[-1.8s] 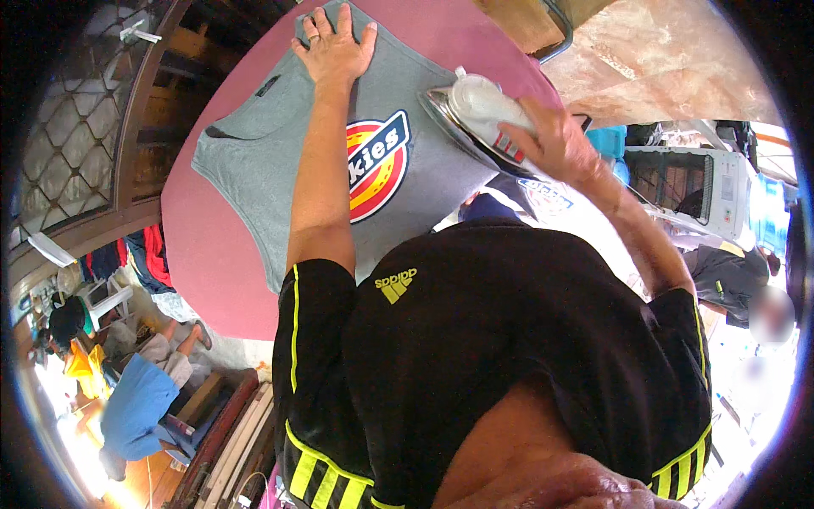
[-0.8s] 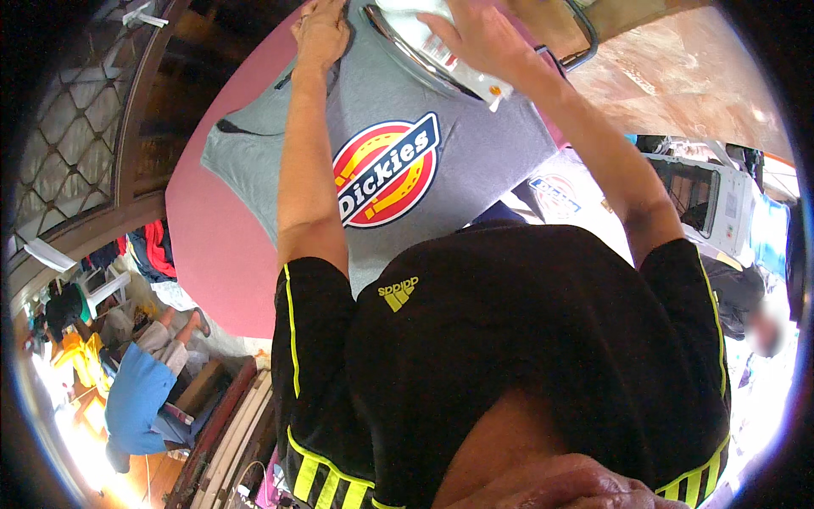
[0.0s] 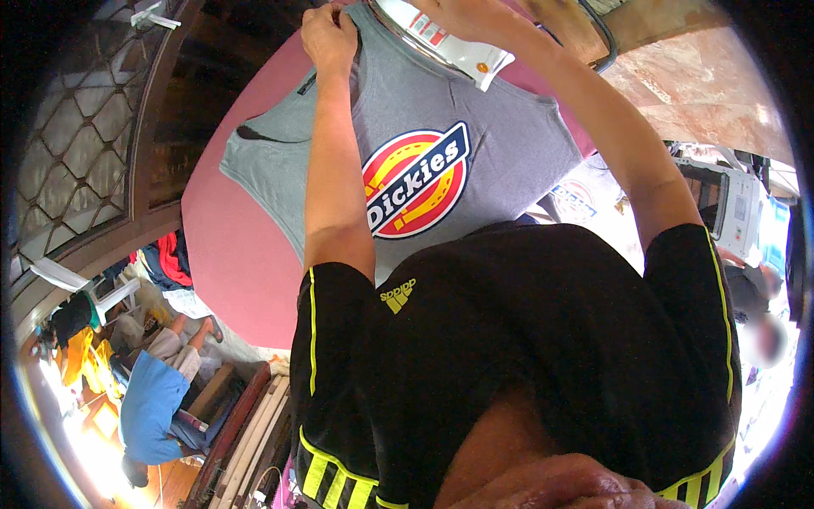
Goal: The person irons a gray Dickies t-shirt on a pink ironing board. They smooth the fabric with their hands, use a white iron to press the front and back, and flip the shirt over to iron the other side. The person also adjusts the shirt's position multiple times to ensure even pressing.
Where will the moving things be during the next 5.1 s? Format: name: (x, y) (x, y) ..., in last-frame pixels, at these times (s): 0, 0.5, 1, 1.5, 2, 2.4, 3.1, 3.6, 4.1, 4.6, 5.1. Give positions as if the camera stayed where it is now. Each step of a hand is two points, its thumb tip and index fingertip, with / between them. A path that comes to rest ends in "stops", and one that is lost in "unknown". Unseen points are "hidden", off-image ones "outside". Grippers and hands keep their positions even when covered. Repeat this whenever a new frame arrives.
white clothes iron: (439, 36) (433, 32) (470, 65) (556, 144) (539, 133) (519, 98) (414, 30) (402, 18) (409, 17) (440, 12) (426, 7)
left hand: (340, 13)/(338, 8) (335, 9)/(337, 7) (342, 8)/(329, 10) (355, 1)/outside (328, 9)/(312, 9) (332, 4)/(316, 7) (319, 4)/(317, 5) (318, 6)/(314, 7) (318, 6)/(315, 5) (344, 9)/(339, 3) (345, 4)/(340, 2)
right hand: (411, 9)/outside outside (463, 43)/(475, 22) (579, 155)/(586, 128) (541, 148)/(557, 128) (521, 105)/(535, 85) (390, 8)/outside outside outside outside outside

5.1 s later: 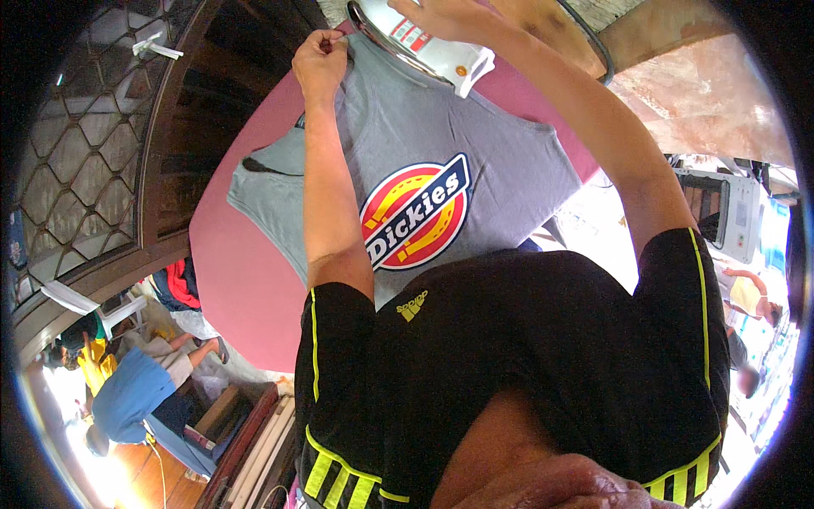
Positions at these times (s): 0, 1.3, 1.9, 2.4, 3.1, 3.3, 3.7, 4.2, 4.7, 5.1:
white clothes iron: (420, 41) (485, 106) (435, 85) (458, 84) (354, 140) (336, 156) (308, 184) (402, 59) (367, 101) (342, 113)
gray Dickies sleeveless shirt: (397, 191) (402, 195) (406, 203) (411, 203) (392, 208) (389, 211) (386, 215) (391, 206) stops
left hand: (342, 38)/(337, 36) (333, 38)/(332, 39) (311, 48)/(312, 42) (251, 168)/(218, 165) (236, 168)/(234, 177) (236, 167)/(234, 178) (239, 166)/(237, 179) (249, 157)/(239, 163) (242, 168)/(234, 174) (237, 167)/(231, 173)
right hand: (400, 5)/outside (489, 97)/(477, 66) (401, 47)/(406, 28) (443, 66)/(435, 44) (359, 132)/(344, 106) (339, 149)/(324, 121) (302, 183)/(290, 155) (398, 29)/(388, 11) (354, 98)/(348, 71) (330, 107)/(325, 83)

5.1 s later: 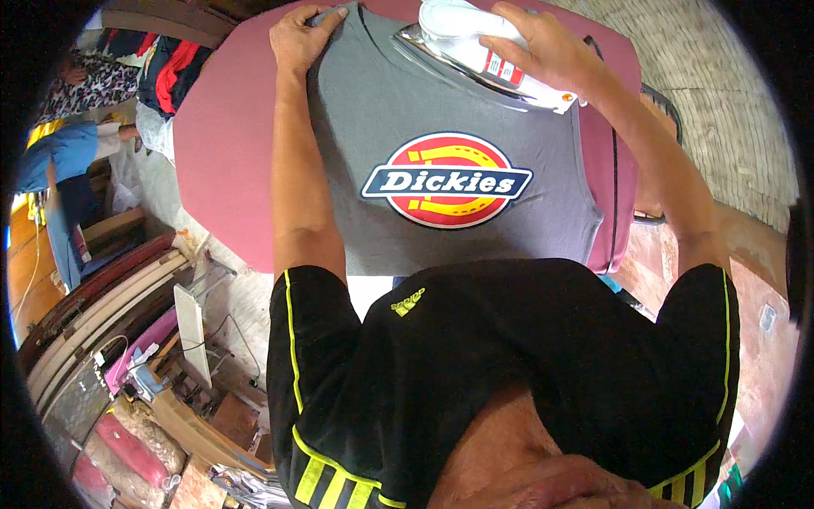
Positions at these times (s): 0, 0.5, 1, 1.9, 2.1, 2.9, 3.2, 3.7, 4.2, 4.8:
white clothes iron: (486, 56) (463, 52) (371, 51) (372, 38) (379, 55) (388, 24) (416, 25) (369, 26) (341, 104) (289, 196)
gray Dickies sleeveless shirt: (448, 158) (447, 156) (435, 157) (445, 155) (445, 154) (450, 152) (451, 148) (431, 163) (445, 172) (439, 173)
left hand: (340, 10)/(328, 10) (349, 13)/(343, 11) (284, 29)/(291, 26) (327, 21)/(321, 19) (319, 20)/(317, 18) (322, 17)/(317, 18) (316, 17)/(310, 19) (250, 143)/(230, 145) (283, 205)/(280, 212) (283, 253)/(275, 251)
right hand: (487, 44)/(497, 25) (455, 32)/(466, 27) (346, 10)/(374, 1) outside (352, 11)/(387, 9) outside outside (334, 3)/outside (346, 89)/(339, 79) (293, 179)/(284, 162)

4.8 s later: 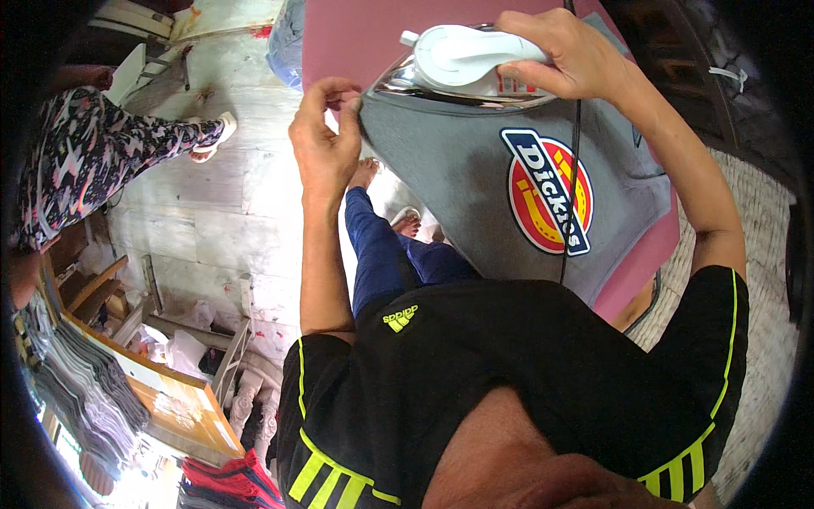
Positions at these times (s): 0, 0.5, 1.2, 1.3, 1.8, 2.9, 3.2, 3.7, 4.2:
white clothes iron: (468, 69) (451, 58) (635, 130) (614, 97) (579, 55) (624, 155) (625, 159) (612, 143) (612, 147)
gray Dickies sleeveless shirt: (541, 178) (548, 157) stops
left hand: (354, 98)/(349, 87) (332, 120)/(333, 110) (545, 143)/(546, 132) (512, 81)/(515, 58) (506, 95)/(518, 63) (570, 69)/(576, 37) (571, 64)/(577, 35) (556, 45)/(569, 28) (559, 46)/(574, 28)
right hand: (507, 70)/(502, 45) (462, 39)/(473, 22) (661, 117)/(650, 113) (635, 84)/(624, 82) (606, 32)/(607, 43) (639, 153)/(638, 145) (641, 156)/(638, 150) (622, 146)/(625, 142) (623, 146)/(625, 140)

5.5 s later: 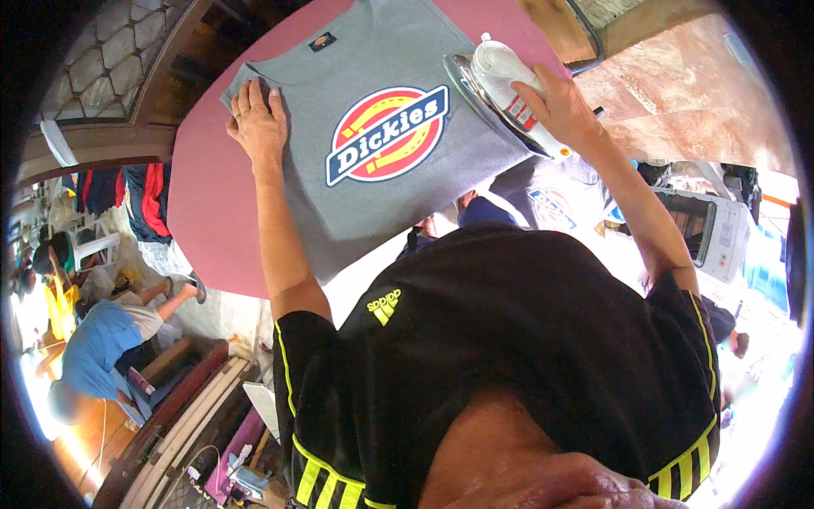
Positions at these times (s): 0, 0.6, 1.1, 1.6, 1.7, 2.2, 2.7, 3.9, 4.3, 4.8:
white clothes iron: (509, 99) (504, 76) (498, 73) (524, 143) (529, 140) (522, 134) (529, 143) (383, 240) (395, 238) (467, 26)
left hand: (276, 90)/(256, 79) (435, 87)/(404, 50) (440, 92)/(405, 51) (427, 86)/(399, 48) (422, 86)/(398, 47) (420, 83)/(395, 46) (421, 83)/(394, 45) (286, 217)/(275, 218) (291, 218)/(275, 209) (299, 91)/(257, 87)
right hand: (513, 83)/(525, 71) (503, 61)/(510, 46) (500, 50)/(506, 26) (536, 135)/(546, 119) (541, 136)/(549, 120) (526, 120)/(536, 106) (533, 139)/(540, 119) (385, 260)/(379, 224) (402, 254)/(404, 225) outside/(468, 6)

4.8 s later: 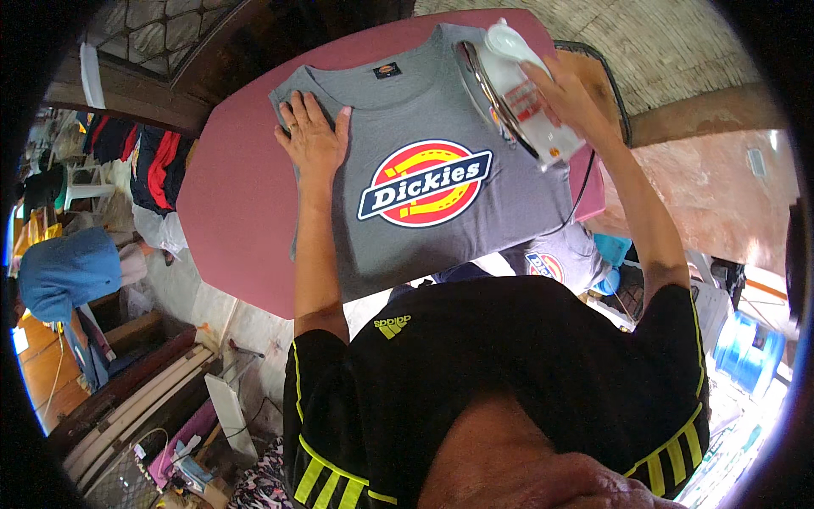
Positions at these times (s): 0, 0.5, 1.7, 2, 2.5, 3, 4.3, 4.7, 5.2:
white clothes iron: (519, 97) (481, 71) (579, 229) (553, 221) (541, 229) (540, 191) (611, 123) (613, 114) (620, 129)
left hand: (347, 110)/(308, 93) (344, 115)/(306, 96) (468, 142)/(461, 102) (467, 141)/(462, 101) (467, 139)/(462, 98) (467, 137)/(460, 99) (352, 165)/(315, 146) (303, 239)/(274, 235) (301, 275)/(294, 276)
right hand: (523, 69)/(524, 77) (467, 40)/(472, 38) (596, 237)/(599, 227) (569, 234)/(576, 223) (556, 250)/(563, 237) (556, 190)/(565, 187) (615, 100)/(614, 101) (622, 85)/(618, 97) (576, 171)/(589, 167)

